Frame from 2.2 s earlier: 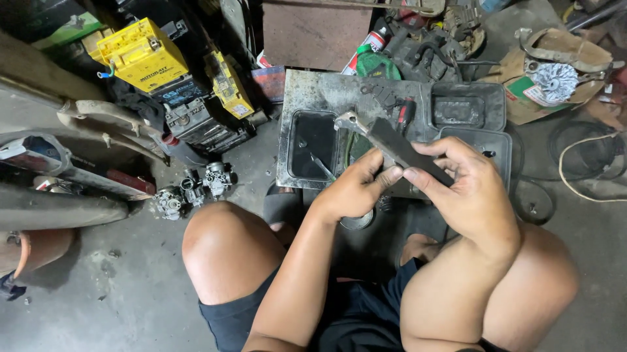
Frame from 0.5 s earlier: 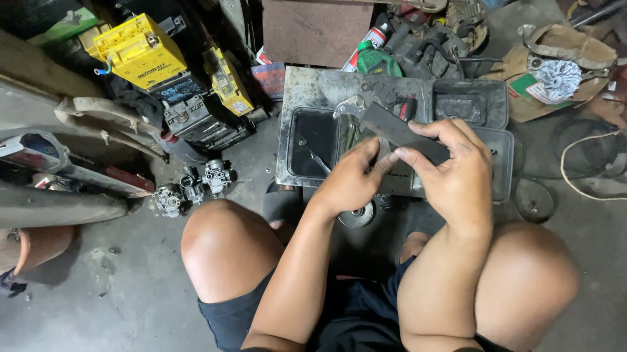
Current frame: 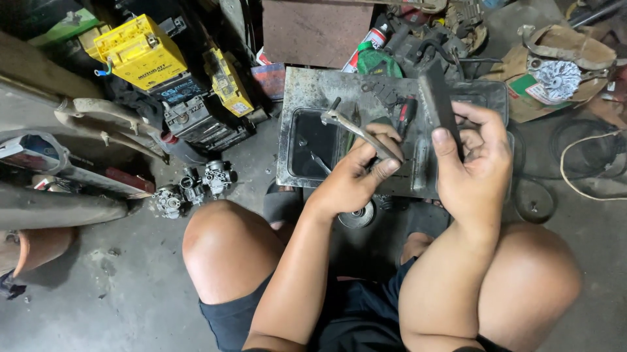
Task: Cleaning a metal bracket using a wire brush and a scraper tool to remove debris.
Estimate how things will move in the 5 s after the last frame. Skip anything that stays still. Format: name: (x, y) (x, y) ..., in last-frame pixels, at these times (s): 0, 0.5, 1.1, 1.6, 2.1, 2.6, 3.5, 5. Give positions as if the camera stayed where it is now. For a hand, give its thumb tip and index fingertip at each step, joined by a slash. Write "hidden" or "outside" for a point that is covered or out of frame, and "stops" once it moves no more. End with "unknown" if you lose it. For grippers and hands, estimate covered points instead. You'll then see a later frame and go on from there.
curved metal bracket: (363, 135) (366, 140) (360, 131) (366, 127) (390, 174) (390, 174) (406, 164) (384, 148)
wire brush with flat dark handle: (440, 108) (429, 119) (401, 147) (407, 139) (395, 131) (391, 133) (465, 119) (470, 130)
left hand: (398, 165)/(400, 164) (400, 173)/(401, 169) (388, 161)/(395, 147) (402, 178)/(392, 173) (395, 180)/(388, 176) (387, 190)/(386, 182) (412, 211)/(410, 204) (362, 152)/(371, 113)
right hand: (438, 134)/(455, 109) (431, 147)/(447, 116) (404, 170)/(410, 146) (407, 162)/(416, 135) (390, 147)/(402, 126) (388, 150)/(398, 130) (429, 129)/(417, 123) (418, 138)/(420, 140)

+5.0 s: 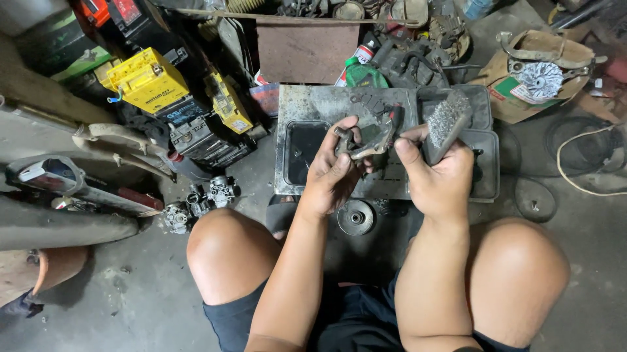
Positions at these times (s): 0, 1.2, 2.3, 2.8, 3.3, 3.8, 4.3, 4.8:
curved metal bracket: (367, 151) (351, 149) (349, 146) (341, 152) (350, 155) (364, 148) (367, 142) (361, 142)
wire brush with flat dark handle: (444, 128) (393, 124) (378, 122) (372, 132) (376, 126) (401, 122) (401, 126) (397, 134)
left hand: (347, 155)/(354, 119) (359, 158)/(315, 164) (363, 147)/(324, 160) (357, 146)/(322, 160) (363, 151)/(329, 162) (366, 159)/(322, 165) (367, 153)/(325, 163) (365, 150)/(324, 161)
right hand: (397, 139)/(400, 141) (395, 144)/(391, 108) (375, 140)/(378, 98) (373, 151)/(370, 113) (376, 144)/(377, 107) (395, 140)/(395, 101) (397, 147)/(400, 106) (394, 155)/(392, 117)

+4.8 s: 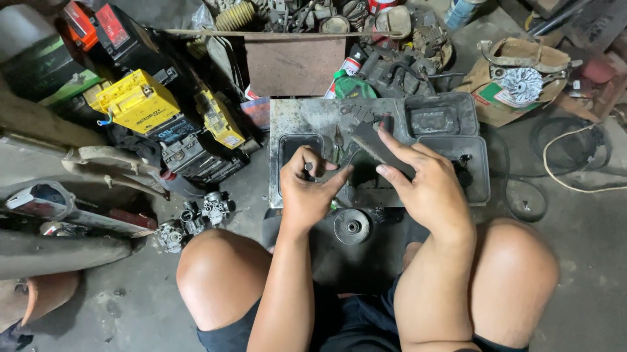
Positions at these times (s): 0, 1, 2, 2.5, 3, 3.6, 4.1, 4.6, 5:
curved metal bracket: (347, 159) (348, 161) (356, 167) (360, 169) (360, 169) (356, 166) (350, 166) (340, 168) (341, 166)
wire brush with flat dark handle: (381, 151) (378, 148) (375, 137) (408, 126) (404, 130) (414, 126) (379, 138) (371, 145) (369, 142)
left hand: (351, 166)/(312, 180) (352, 168)/(314, 179) (355, 177)/(316, 182) (359, 182)/(314, 190) (361, 180)/(318, 189) (355, 180)/(313, 189) (355, 175)/(314, 185) (351, 170)/(319, 177) (351, 168)/(320, 177)
right hand: (380, 171)/(376, 134) (378, 169)/(375, 132) (372, 157)/(376, 117) (404, 141)/(405, 119) (383, 157)/(396, 123) (398, 147)/(409, 120) (392, 151)/(380, 123) (373, 157)/(371, 133) (369, 151)/(368, 132)

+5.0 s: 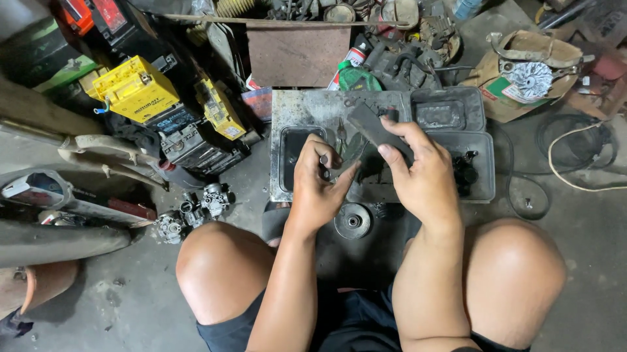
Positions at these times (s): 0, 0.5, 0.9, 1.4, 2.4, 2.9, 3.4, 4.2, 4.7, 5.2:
curved metal bracket: (351, 158) (341, 158) (343, 153) (346, 160) (345, 161) (340, 159) (346, 157) (373, 180) (355, 150) (341, 148)
wire brush with flat dark handle: (380, 134) (370, 149) (380, 143) (372, 145) (374, 144) (371, 150) (381, 133) (438, 136) (434, 134) (403, 138)
left hand: (361, 161)/(329, 169) (355, 156)/(324, 166) (353, 156)/(323, 168) (358, 158)/(327, 169) (359, 161)/(326, 171) (355, 159)/(322, 170) (356, 162)/(325, 170) (379, 190)/(348, 163) (359, 153)/(335, 120) (357, 155)/(322, 114)
right hand: (380, 144)/(379, 124) (370, 157)/(363, 138) (373, 152)/(371, 132) (369, 155)/(365, 135) (368, 154)/(367, 134) (367, 160)/(364, 140) (383, 143)/(382, 120) (406, 144)/(407, 154) (399, 143)/(396, 146) (381, 151)/(381, 152)

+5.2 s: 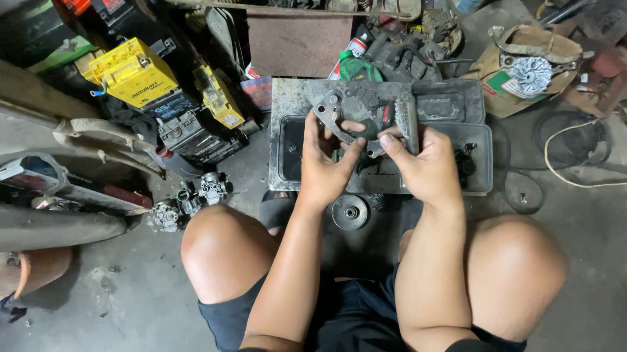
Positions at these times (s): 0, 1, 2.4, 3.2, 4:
curved metal bracket: (345, 135) (342, 127) (343, 114) (339, 125) (334, 123)
wire brush with flat dark handle: (408, 125) (410, 122) (404, 113) (362, 123) (355, 118)
left hand: (362, 142)/(327, 100) (351, 134)/(346, 108) (335, 128)/(353, 121) (335, 131)/(344, 122) (331, 131)/(337, 122)
right hand: (386, 139)/(385, 140) (383, 139)/(381, 139) (389, 128)/(415, 97) (359, 144)/(365, 116) (353, 141)/(358, 117)

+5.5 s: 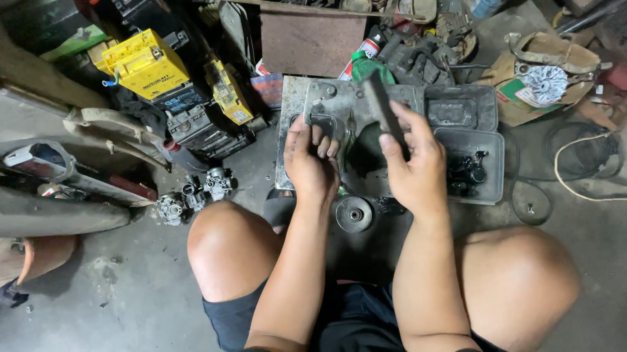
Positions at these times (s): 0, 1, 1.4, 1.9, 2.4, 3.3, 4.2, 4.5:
curved metal bracket: (310, 108) (297, 106) (296, 106) (300, 104) (306, 106) (328, 104) (405, 141) (422, 135)
wire brush with flat dark handle: (385, 113) (364, 119) (358, 116) (358, 116) (357, 127) hidden (362, 118) (362, 118)
left hand: (305, 125)/(304, 114) (293, 126)/(293, 112) (291, 125)/(291, 112) (296, 125)/(294, 112) (298, 130)/(299, 116) (313, 131)/(315, 118) (395, 139)/(406, 138) (411, 144)/(418, 141)
right hand: (385, 134)/(393, 101) (356, 144)/(371, 119) (354, 138)/(361, 119) (357, 142)/(361, 120) (357, 140)/(355, 123) (362, 114)/(368, 100) (425, 119)/(417, 104) (445, 116)/(439, 101)

